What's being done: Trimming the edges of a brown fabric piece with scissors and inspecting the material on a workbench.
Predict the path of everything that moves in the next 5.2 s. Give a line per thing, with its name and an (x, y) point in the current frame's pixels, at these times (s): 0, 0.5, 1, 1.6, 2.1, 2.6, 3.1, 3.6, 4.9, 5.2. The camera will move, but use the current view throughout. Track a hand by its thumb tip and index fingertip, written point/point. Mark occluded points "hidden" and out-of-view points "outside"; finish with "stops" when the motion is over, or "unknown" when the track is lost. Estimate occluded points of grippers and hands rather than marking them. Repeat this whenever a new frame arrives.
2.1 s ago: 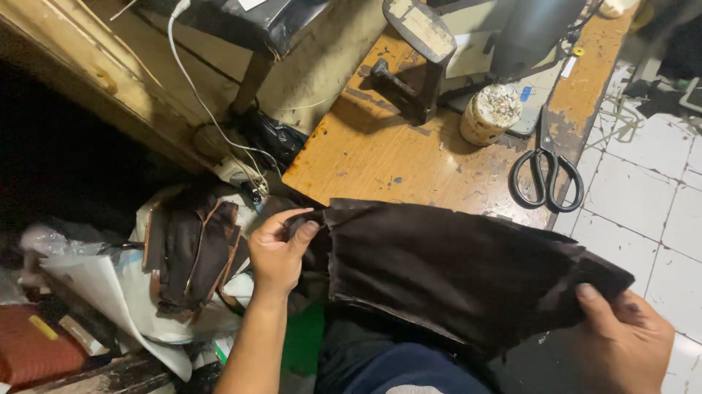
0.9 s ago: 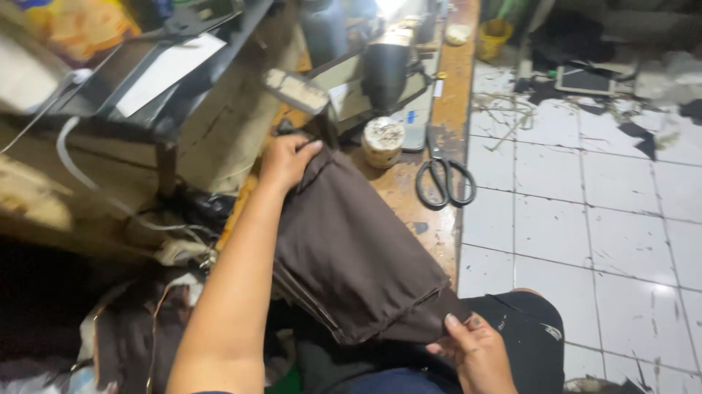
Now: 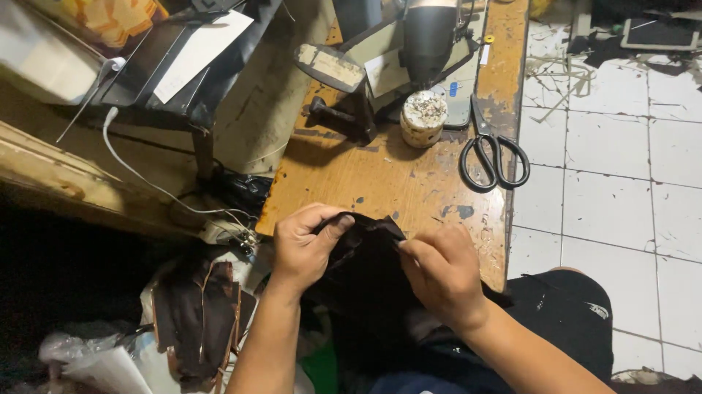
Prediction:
brown fabric piece: (367, 279) (383, 299) (376, 302) (377, 301) (367, 303) (353, 239) (365, 231) (355, 232) (369, 226) (368, 231)
left hand: (350, 220)/(349, 216) (352, 235)/(353, 235) (347, 241)/(346, 252) (354, 238)/(351, 234) (334, 234)/(333, 232) (352, 104)/(349, 106) (371, 137)/(370, 135) (370, 146)/(367, 142) (369, 144)/(363, 147) (369, 144)/(362, 145)
right hand: (403, 247)/(403, 244) (381, 275)/(390, 257) (396, 280)/(390, 274) (394, 260)/(401, 254) (387, 268)/(394, 259) (384, 168)/(378, 161) (390, 170)/(392, 164) (373, 184)/(378, 170) (320, 84)/(339, 63) (329, 85)/(345, 68)

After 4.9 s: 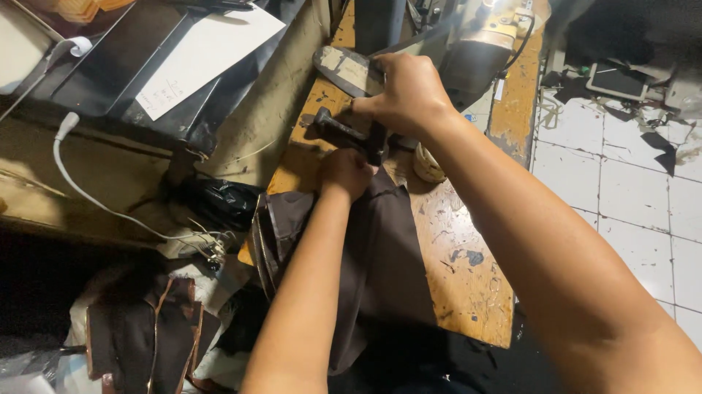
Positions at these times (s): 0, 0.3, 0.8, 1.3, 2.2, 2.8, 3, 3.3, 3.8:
brown fabric piece: (367, 257) (367, 262) (362, 262) (361, 269) (356, 285) (358, 287) (359, 289) (361, 289) (356, 280)
iron cobbler's anvil: (358, 101) (358, 105) (353, 104) (355, 130) stops
left hand: (377, 169)/(369, 170) (376, 168)/(368, 168) (376, 167)/(363, 164) (331, 279)/(306, 260) (296, 350)/(297, 336) (302, 355)/(298, 339) (305, 363)/(296, 333) (289, 349)/(282, 327) (283, 306)/(257, 294)
right hand: (348, 108)/(369, 84) (358, 110)/(375, 92) (352, 115)/(379, 98) (379, 157)/(406, 116) (442, 386)/(441, 375) (459, 390)/outside (462, 387)/outside (471, 387)/outside (456, 388)/(459, 393)

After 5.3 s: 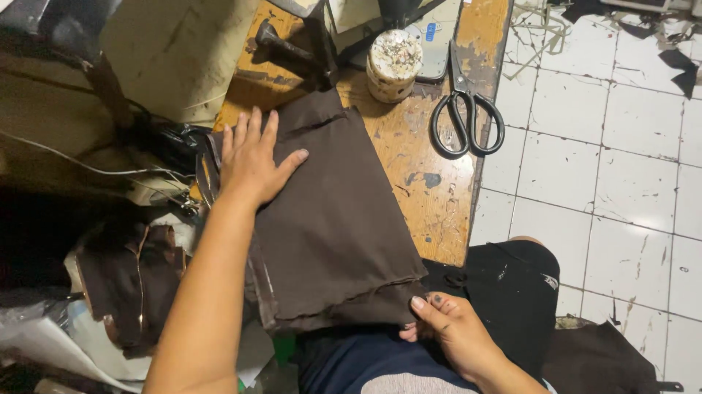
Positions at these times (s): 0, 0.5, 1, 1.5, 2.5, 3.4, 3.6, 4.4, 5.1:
left hand: (304, 153)/(272, 114) (301, 150)/(276, 109) (302, 150)/(276, 109) (302, 150)/(279, 106) (297, 155)/(289, 131) (293, 154)/(283, 123) (290, 156)/(279, 124) (231, 237)/(236, 227) (246, 255)/(249, 241)
right hand: (414, 302)/(416, 314) (408, 315)/(423, 323) (401, 324)/(419, 336) (399, 327)/(429, 341) (388, 332)/(408, 347) (392, 330)/(405, 340) (391, 331)/(414, 340) (395, 329)/(418, 336) (422, 266)/(437, 254)

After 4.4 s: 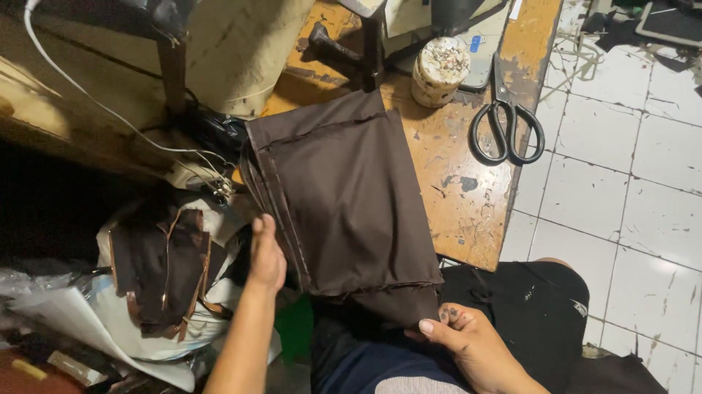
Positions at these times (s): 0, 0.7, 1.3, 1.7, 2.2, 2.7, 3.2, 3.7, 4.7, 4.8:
brown fabric piece: (346, 208) (340, 209) (339, 212) (337, 224) (336, 222) (340, 207) (348, 212) stops
small stained white jar: (440, 71) (440, 71) (438, 66) (272, 110) (263, 124) stops
left hand: (268, 217)/(270, 210) (280, 235)/(283, 223) (279, 229)/(281, 229) (279, 234)/(284, 229) (278, 244)/(286, 237) (286, 274)/(290, 262) (271, 296)/(298, 276) (297, 306)/(303, 286) (272, 337)/(323, 316) (310, 345)/(354, 330)
right hand: (421, 321)/(443, 331) (456, 260)/(472, 249) (416, 83)/(459, 21) (252, 142)/(262, 58) (249, 170)/(264, 95) (431, 303)/(444, 275) (431, 307)/(443, 315) (437, 313)/(447, 323) (439, 317)/(446, 330) (439, 319)/(446, 330)

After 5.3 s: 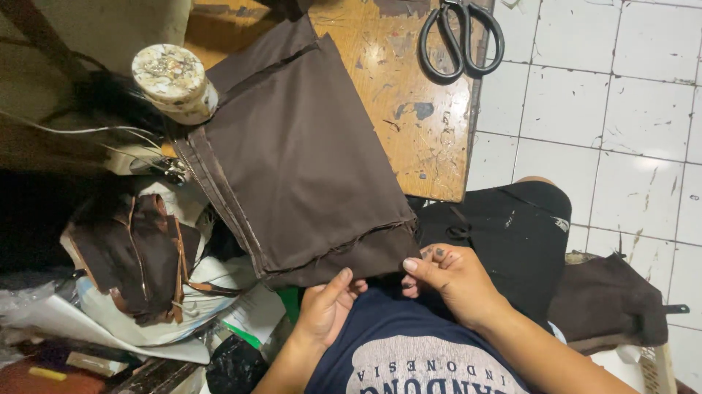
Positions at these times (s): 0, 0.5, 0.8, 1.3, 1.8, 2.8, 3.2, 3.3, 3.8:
left hand: (349, 272)/(355, 270) (352, 270)/(356, 268) (358, 291)/(371, 283) (318, 115)/(303, 78) (314, 74)/(304, 43) (381, 265)/(402, 261) (382, 224)/(391, 222) (390, 223)/(400, 232) (392, 229)/(394, 219)
right hand: (405, 263)/(421, 274) (404, 256)/(412, 267) (402, 258)/(412, 269) (402, 257)/(414, 266) (406, 254)/(414, 266) (412, 256)/(418, 260) (411, 255)/(423, 259) (411, 255)/(419, 259) (447, 58)/(470, 47)

